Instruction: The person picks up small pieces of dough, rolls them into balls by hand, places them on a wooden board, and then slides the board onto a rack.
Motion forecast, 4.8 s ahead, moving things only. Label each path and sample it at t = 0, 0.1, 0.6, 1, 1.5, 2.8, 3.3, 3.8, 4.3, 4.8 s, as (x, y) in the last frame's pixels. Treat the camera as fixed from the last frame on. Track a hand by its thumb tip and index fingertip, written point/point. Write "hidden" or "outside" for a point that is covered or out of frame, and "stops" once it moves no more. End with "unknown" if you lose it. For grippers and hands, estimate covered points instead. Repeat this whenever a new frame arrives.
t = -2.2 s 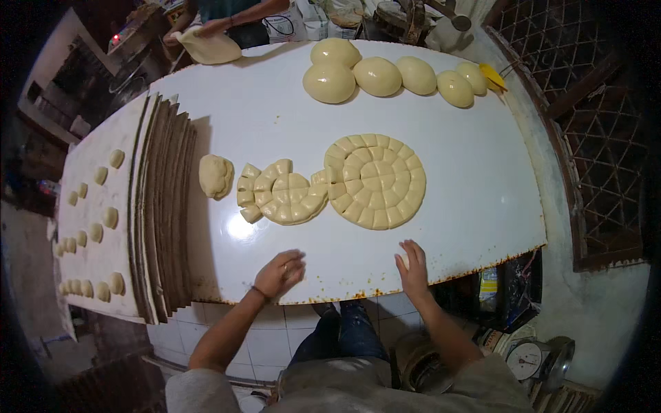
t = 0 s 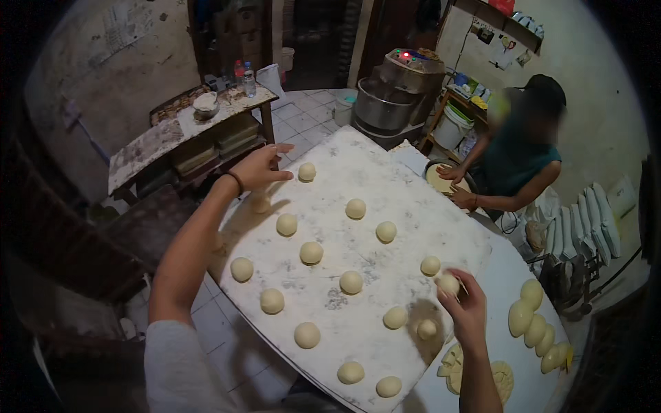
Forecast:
round dough ball: (447, 284) (356, 203) (313, 161) (516, 328) hidden hidden hidden outside (315, 169) (299, 173)
left hand: (290, 179)/(291, 149) (235, 184)/(235, 161) (205, 382)/(205, 386) (261, 379)/(262, 379) (270, 409)/(265, 408) outside outside/(331, 412) (287, 400)/(283, 399) (231, 361)/(234, 361) (232, 382)/(234, 385)
right hand: (440, 294)/(441, 273) (352, 215)/(357, 193) (307, 165)/(309, 155) (512, 332)/(509, 322) outside outside outside outside (306, 181)/(314, 166) (314, 177)/(310, 151)

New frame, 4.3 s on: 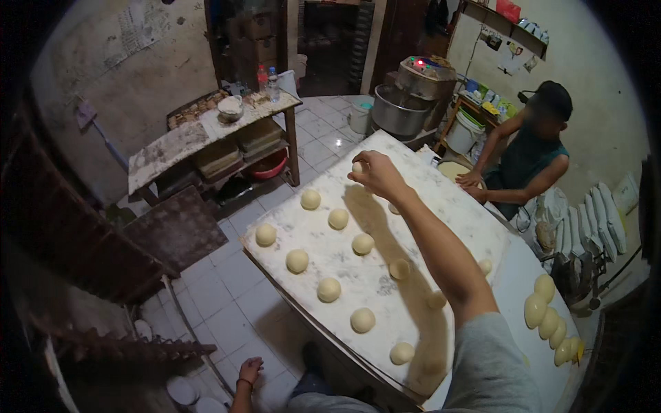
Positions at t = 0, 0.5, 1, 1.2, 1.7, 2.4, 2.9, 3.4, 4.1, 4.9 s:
round dough ball: (358, 168) (345, 171) stops
small dough piece: hidden hidden hidden hidden hidden hidden hidden hidden (461, 352) (441, 375)
small dough piece: (461, 344) (461, 344) (461, 344) (461, 344) (461, 344) (461, 344) (461, 344) (461, 344) (461, 344) (459, 406)
left hand: (257, 361)/(258, 361) (255, 383)/(258, 386) (274, 396)/(274, 395) (273, 390)/(273, 388) (272, 396)/(273, 396) (236, 347)/(239, 347) (237, 340)/(239, 340) (238, 336)/(239, 335) (303, 372)/(303, 370) (448, 381)/(451, 368)
right hand: (349, 179)/(355, 166) (354, 176)/(349, 152) (438, 358)/(465, 314) (432, 353)/(459, 310) (369, 320)/(393, 271) (296, 257)/(323, 210) (318, 191)/(345, 167) (378, 224)/(407, 209) (476, 363)/(482, 357) (451, 406)/(457, 403)

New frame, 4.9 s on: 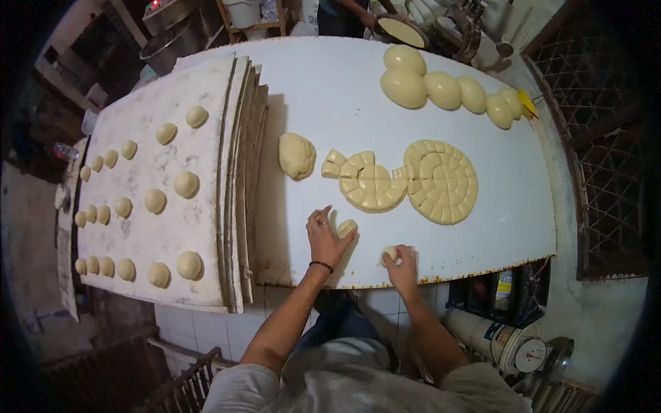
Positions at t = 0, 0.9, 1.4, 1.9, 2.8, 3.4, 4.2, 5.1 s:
small dough piece: (346, 228) hidden hidden hidden hidden hidden (334, 299) (128, 119)
small dough piece: (390, 253) hidden hidden hidden hidden hidden (390, 232) (133, 110)
left hand: (345, 234)/(333, 218) (347, 259)/(348, 250) (347, 249)/(348, 241) (356, 255)/(356, 247) (357, 232)/(354, 225) (346, 241)/(343, 235) (339, 302)/(340, 281) (126, 150)/(128, 131)
right hand: (382, 257)/(389, 249) (389, 264)/(390, 252) (404, 248)/(408, 238) (394, 257)/(396, 246) (393, 241)/(396, 229) (399, 243)/(401, 234) (389, 234)/(383, 225) (126, 141)/(135, 117)

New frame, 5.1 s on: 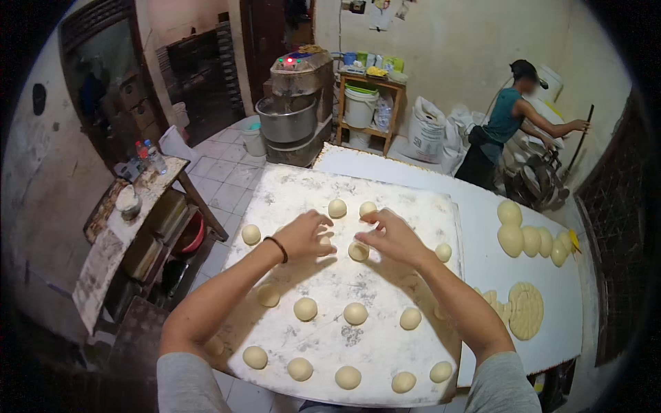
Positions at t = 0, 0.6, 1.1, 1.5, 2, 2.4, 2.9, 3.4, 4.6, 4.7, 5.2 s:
round dough ball: (284, 234) (284, 234) (284, 234) (284, 234) (284, 234) (265, 229) (179, 291) (196, 362) (233, 399) stops
round dough ball: (251, 234) (251, 234) (251, 234) (251, 234) (251, 234) (228, 231) (158, 328) (206, 402) outside outside outside
small dough piece: (338, 209) (342, 206) (333, 208) (333, 208) (333, 208) (312, 197) (180, 222) (152, 312) (168, 373) (172, 381) (163, 381)
small dough piece: (368, 211) (368, 209) (369, 214) (369, 214) (369, 214) (355, 201) (218, 189) (159, 268) (156, 327) (157, 337) (148, 335)
floured wooden board: (341, 279) (341, 279) (341, 279) (341, 279) (334, 274) (328, 271) (274, 283) (265, 309) (267, 314) (268, 320) (268, 312)
left hand: (330, 244)/(328, 221) (338, 218)/(343, 203) outside outside (205, 283)/(214, 289) (189, 306)/(196, 293) outside outside (440, 401)/outside (446, 399)/outside (458, 379)/(406, 408)
right hand: (354, 241)/(359, 217) (362, 220)/(364, 198) (461, 273)/(462, 261) (467, 325)/(465, 315) (466, 319)/(463, 312) (475, 296)/(470, 285) (416, 193)/(400, 190) (321, 129)/(306, 136) (238, 140)/(238, 149) (237, 144)/(239, 152) (223, 145)/(217, 152)

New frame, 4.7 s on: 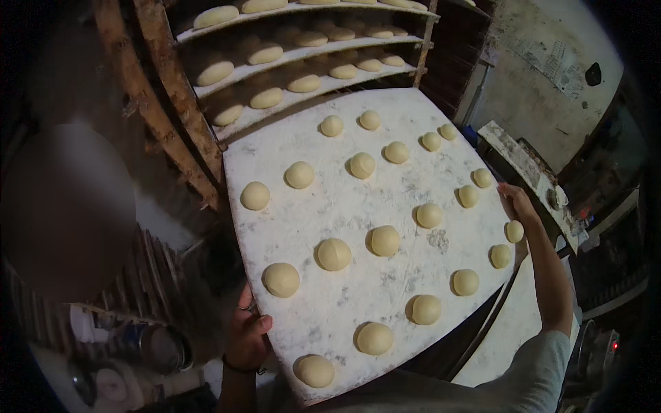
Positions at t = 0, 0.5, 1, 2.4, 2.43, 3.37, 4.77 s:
floured wooden board: (378, 209) (383, 214) (390, 217) (443, 300) (440, 289) (308, 48) hidden
left hand: (271, 319)/(263, 272) (288, 341)/(270, 291) (298, 337)/(276, 288) (328, 404)/(310, 394) (320, 401)/(302, 389) (211, 103)/(201, 109) (166, 317)/(172, 320)
right hand: (502, 191)/(497, 194) (499, 178)/(493, 177) (492, 165)/(486, 165) (509, 229)/(503, 226) (506, 221)/(499, 219) (383, 41)/(380, 45) (246, 398)/(255, 402)

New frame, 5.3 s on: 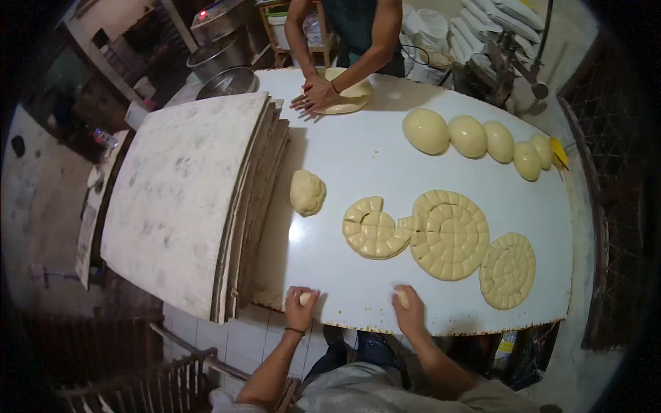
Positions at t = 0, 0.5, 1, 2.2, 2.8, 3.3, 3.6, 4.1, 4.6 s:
small dough piece: (306, 298) hidden hidden hidden hidden (335, 305) (323, 311) (297, 322) (156, 283)
small dough piece: (402, 299) hidden hidden hidden hidden (410, 320) (409, 319) (397, 307) (200, 292)
left hand: (319, 295)/(313, 288) (326, 287)/(329, 275) (343, 302)/(345, 298) (355, 290)/(358, 281) (348, 284)/(348, 276) (339, 305)/(341, 300) (345, 299)/(344, 293) (313, 318)/(315, 303) (167, 291)/(157, 272)
right hand: (389, 303)/(393, 294) (421, 307)/(428, 294) (416, 318)/(422, 305) (395, 299)/(402, 288) (402, 297)/(408, 288) (401, 312)/(404, 304) (403, 311)/(404, 304) (387, 311)/(392, 299) (214, 298)/(217, 276)

